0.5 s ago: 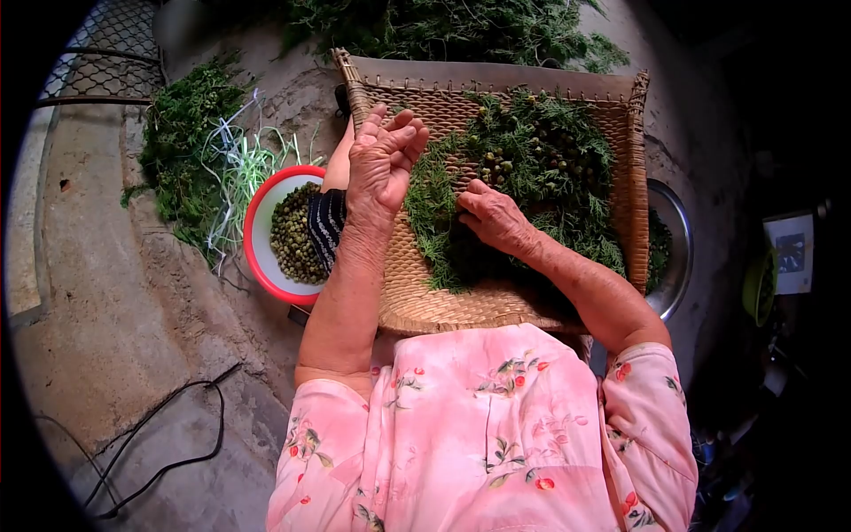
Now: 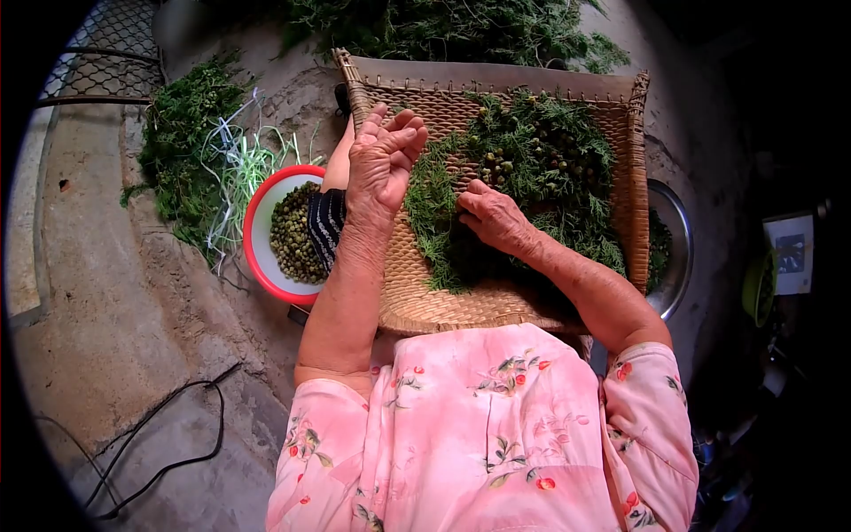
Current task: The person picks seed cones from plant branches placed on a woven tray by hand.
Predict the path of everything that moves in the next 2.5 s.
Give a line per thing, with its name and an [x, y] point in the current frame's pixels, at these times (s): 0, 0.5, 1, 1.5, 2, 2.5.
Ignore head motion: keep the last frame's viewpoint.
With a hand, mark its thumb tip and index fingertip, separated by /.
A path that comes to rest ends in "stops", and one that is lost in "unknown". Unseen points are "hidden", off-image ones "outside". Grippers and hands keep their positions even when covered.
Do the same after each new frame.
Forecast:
right hand: [465, 219]/[469, 209] [465, 220]/[468, 208] [465, 219]/[467, 208] [466, 220]/[468, 209] [494, 201]/[489, 197] [551, 153]/[544, 150]

